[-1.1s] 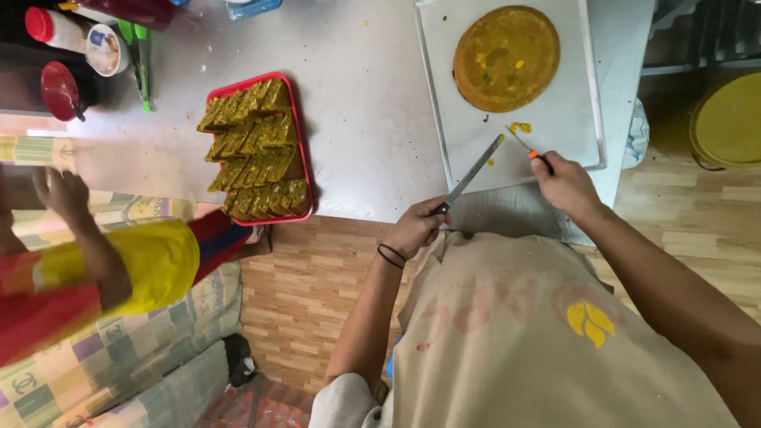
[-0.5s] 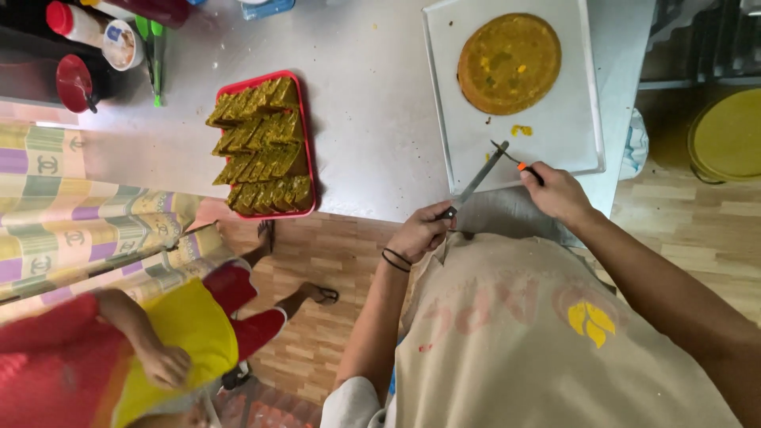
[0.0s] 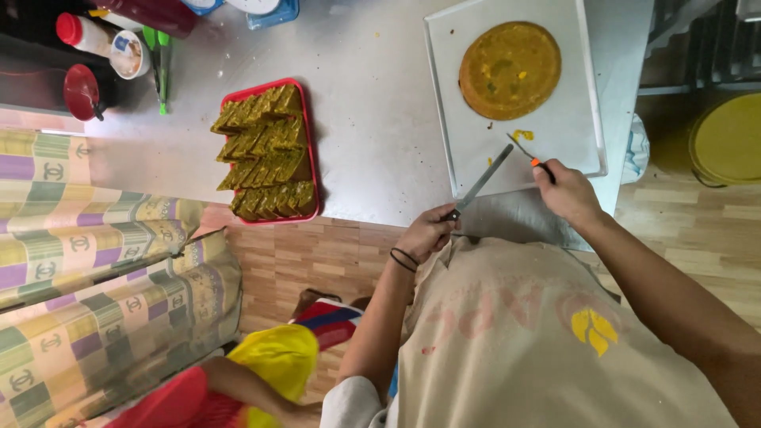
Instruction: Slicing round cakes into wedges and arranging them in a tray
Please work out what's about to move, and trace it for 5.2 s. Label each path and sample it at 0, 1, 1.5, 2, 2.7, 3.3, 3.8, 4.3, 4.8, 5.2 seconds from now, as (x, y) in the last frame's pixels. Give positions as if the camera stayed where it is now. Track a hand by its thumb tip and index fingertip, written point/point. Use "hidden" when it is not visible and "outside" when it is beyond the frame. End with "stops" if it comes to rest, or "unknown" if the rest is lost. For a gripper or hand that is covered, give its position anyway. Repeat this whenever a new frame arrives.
long black-handled knife: (479, 184) (462, 173) (489, 180) (483, 184) (466, 171) (497, 197) (504, 203) (489, 186) (461, 162) (447, 148)
orange and black utility knife: (537, 164) (599, 240) (521, 192) (539, 168) (556, 165) (560, 186) (553, 173) (530, 184) (538, 162) (545, 167)
left hand: (455, 225)/(460, 205) (449, 197)/(455, 198) (480, 208)/(483, 196) (469, 215)/(472, 200) (452, 215)/(453, 200) (480, 236)/(488, 238) (491, 244)/(496, 239) (469, 226)/(469, 209) (435, 199)/(443, 187) (418, 186)/(428, 166)
right hand: (532, 174)/(539, 179) (605, 228)/(592, 248) (528, 206)/(523, 185) (540, 180)/(537, 162) (558, 176)/(557, 194) (567, 196)/(563, 181) (557, 182)/(557, 165) (537, 201)/(536, 177) (535, 183)/(542, 165) (545, 182)/(553, 168)

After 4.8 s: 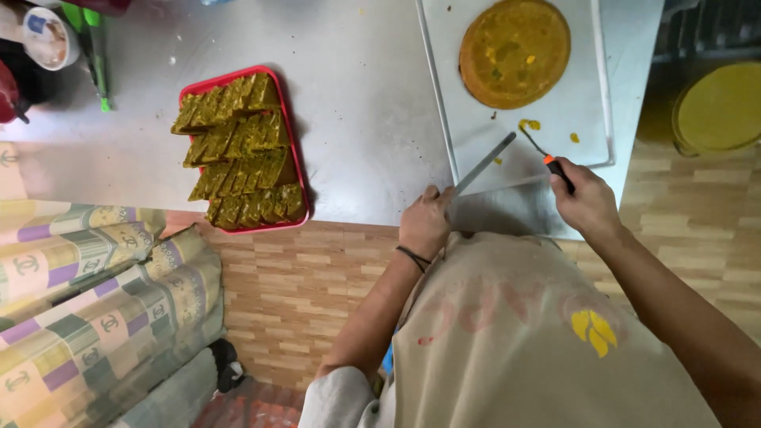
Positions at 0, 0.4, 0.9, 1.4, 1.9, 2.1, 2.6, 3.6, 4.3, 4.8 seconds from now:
long black-handled knife: (476, 171) (460, 157) (380, 151) (388, 159) stops
orange and black utility knife: (552, 163) (557, 166) (540, 169) (629, 97) (589, 113) (589, 113) (589, 113) (589, 113) (670, 220) outside
rectangular metal baking tray: (515, 77) (515, 77) (515, 77) (515, 77) (515, 77) (515, 77) (517, 84) (509, 95) (593, 180) outside
round yellow cake: (515, 53) (515, 53) (515, 53) (515, 53) (515, 53) (515, 53) (515, 53) (515, 53) (604, 153) outside
left hand: (446, 209)/(452, 193) (426, 195)/(436, 173) (396, 183)/(386, 179) (448, 228)/(439, 210) (439, 225)/(432, 208) (440, 215)/(437, 197) (454, 191)/(447, 168) (443, 175)/(443, 176) (516, 255)/(518, 244) (610, 253)/(620, 241)
right hand: (547, 183)/(552, 163) (554, 180)/(562, 164) (539, 189)/(546, 166) (615, 119)/(623, 101) (572, 232)/(583, 213) (529, 234)/(536, 214) (602, 158)/(612, 143) (602, 138)/(595, 132) (685, 237)/(665, 242) outside

